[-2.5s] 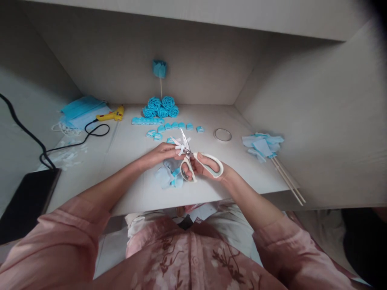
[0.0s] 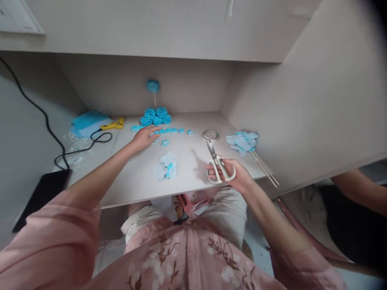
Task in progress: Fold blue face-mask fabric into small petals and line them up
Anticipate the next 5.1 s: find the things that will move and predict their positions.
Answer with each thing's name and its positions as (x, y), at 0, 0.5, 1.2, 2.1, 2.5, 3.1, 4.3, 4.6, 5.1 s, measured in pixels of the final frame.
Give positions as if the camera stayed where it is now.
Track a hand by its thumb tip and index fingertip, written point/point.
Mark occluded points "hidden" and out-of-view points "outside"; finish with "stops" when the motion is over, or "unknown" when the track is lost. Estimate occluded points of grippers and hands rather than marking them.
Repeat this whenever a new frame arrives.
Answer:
white-handled scissors: (217, 164) (197, 155) (199, 153) (199, 153) (204, 155) (206, 159) stops
left hand: (160, 134)/(163, 129) (141, 147)/(144, 140) (149, 141)/(151, 137) (153, 143)/(155, 140) (157, 134)/(160, 131) (168, 131)/(175, 131) (157, 133)/(163, 134) (155, 131)/(159, 130) (159, 137)/(159, 137)
right hand: (222, 160)/(214, 158) (200, 148)/(200, 154) (165, 147)/(164, 136) (212, 145)/(211, 138) (208, 158)/(205, 149) unknown

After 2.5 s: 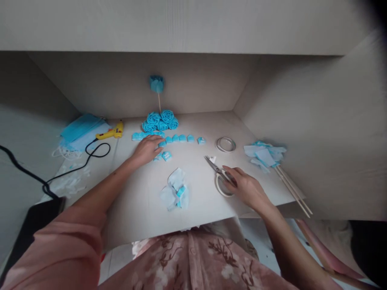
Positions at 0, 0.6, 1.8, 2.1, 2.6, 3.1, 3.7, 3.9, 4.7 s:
folded blue petal: (162, 143) hidden hidden (164, 147) (163, 146) (169, 144) (176, 141) (179, 139) hidden
folded blue petal: (169, 139) (169, 139) (169, 139) (169, 139) (169, 139) (180, 143) (189, 140) (174, 143) (174, 143)
folded blue petal: (175, 138) hidden hidden (179, 143) (179, 143) (189, 143) (182, 142) stops
folded blue petal: (183, 138) hidden hidden (187, 145) (186, 143) (196, 141) (197, 141) (200, 141) hidden
left hand: (163, 146)/(166, 141) (174, 140)/(183, 138) (162, 143)/(168, 141) (160, 140)/(164, 138) (165, 147)/(165, 146) (180, 144)/(181, 140) (188, 143)/(187, 139) (182, 143)/(184, 134) (180, 142)/(186, 134)

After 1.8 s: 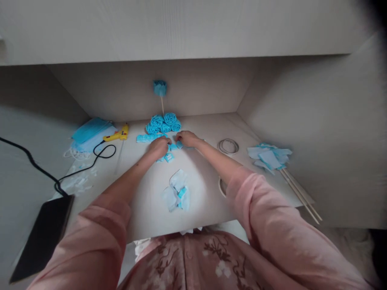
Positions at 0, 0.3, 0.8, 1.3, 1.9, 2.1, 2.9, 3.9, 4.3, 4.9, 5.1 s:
folded blue petal: hidden (167, 149) (166, 149) (172, 146) (179, 143) (181, 142) hidden (166, 146) (168, 146) stops
folded blue petal: (171, 145) (171, 145) (171, 145) (182, 145) (191, 143) (176, 145) stops
folded blue petal: hidden (181, 145) (181, 145) (190, 145) (184, 144) stops
folded blue petal: hidden (189, 147) (189, 145) (198, 144) (199, 143) (202, 143) hidden hidden hidden (188, 143) (188, 143)
left hand: (165, 145)/(171, 144) (162, 143)/(167, 141) (167, 149)/(167, 149) (182, 146)/(183, 142) (190, 145)/(189, 142) (184, 146)/(186, 136) (182, 144)/(188, 137) (167, 149)/(166, 145) (169, 149)/(171, 138) (161, 161)/(163, 155) (161, 161)/(162, 152)
right hand: (179, 139)/(176, 141) (191, 138)/(183, 137) (188, 151)/(183, 140) (196, 149)/(190, 134) (201, 147)/(196, 130) (205, 146)/(199, 132) (190, 145)/(185, 132) (178, 146)/(171, 143) (181, 145)/(175, 136) (219, 169)/(213, 155) (273, 169)/(285, 147)

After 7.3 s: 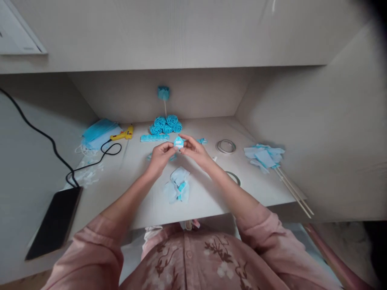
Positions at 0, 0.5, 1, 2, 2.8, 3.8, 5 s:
folded blue petal: (178, 143) (181, 150) (176, 150) (178, 150) (182, 153) (172, 157) (172, 157)
folded blue petal: (149, 156) (149, 156) (149, 156) (149, 156) (149, 156) hidden (156, 150)
left hand: (178, 148)/(174, 152) (179, 153)/(178, 155) (176, 154)/(173, 157) (176, 154)/(174, 156) (178, 155)/(176, 157) (159, 150)/(159, 151) (155, 153)/(153, 151)
right hand: (181, 149)/(179, 136) (183, 156)/(179, 142) (184, 155)/(179, 143) (186, 150)/(181, 144) (187, 147)/(186, 142) (192, 145)/(189, 142) (190, 146)/(188, 142)

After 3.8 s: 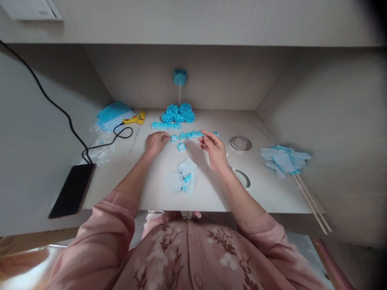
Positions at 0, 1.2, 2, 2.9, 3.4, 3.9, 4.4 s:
blue and white mask fabric square: (187, 168) (187, 168) (187, 168) (187, 168) (186, 167) (184, 149) (186, 148)
left hand: (168, 139)/(169, 139) (164, 141)/(163, 138) (159, 135)/(161, 139) (159, 136)/(161, 133) (173, 139)/(177, 137) (188, 151)/(187, 154) (185, 145)/(182, 150)
right hand: (203, 136)/(201, 133) (202, 137)/(199, 134) outside outside (191, 161)/(192, 160) (192, 141)/(191, 141) (192, 150)/(191, 139)

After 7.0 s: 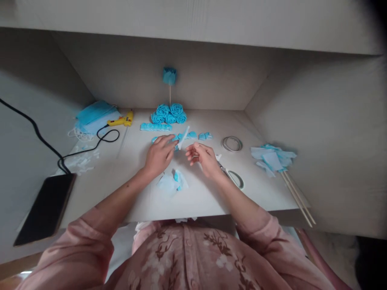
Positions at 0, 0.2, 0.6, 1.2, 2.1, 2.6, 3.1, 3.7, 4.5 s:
blue and white mask fabric square: (183, 139) (188, 146) (188, 141) (184, 149) stops
left hand: (173, 148)/(179, 145) (174, 149)/(182, 145) (173, 142)/(177, 143) (175, 147)/(173, 151) (172, 143)/(170, 148) (179, 151)/(177, 152) (177, 149)/(176, 153) (178, 147)/(179, 149) (181, 154)/(181, 156)
right hand: (194, 143)/(186, 150) (188, 146)/(183, 157) (185, 151)/(185, 154) (183, 153)/(183, 157) (187, 149)/(185, 153) (183, 152)/(182, 156) (185, 151)/(184, 155) stops

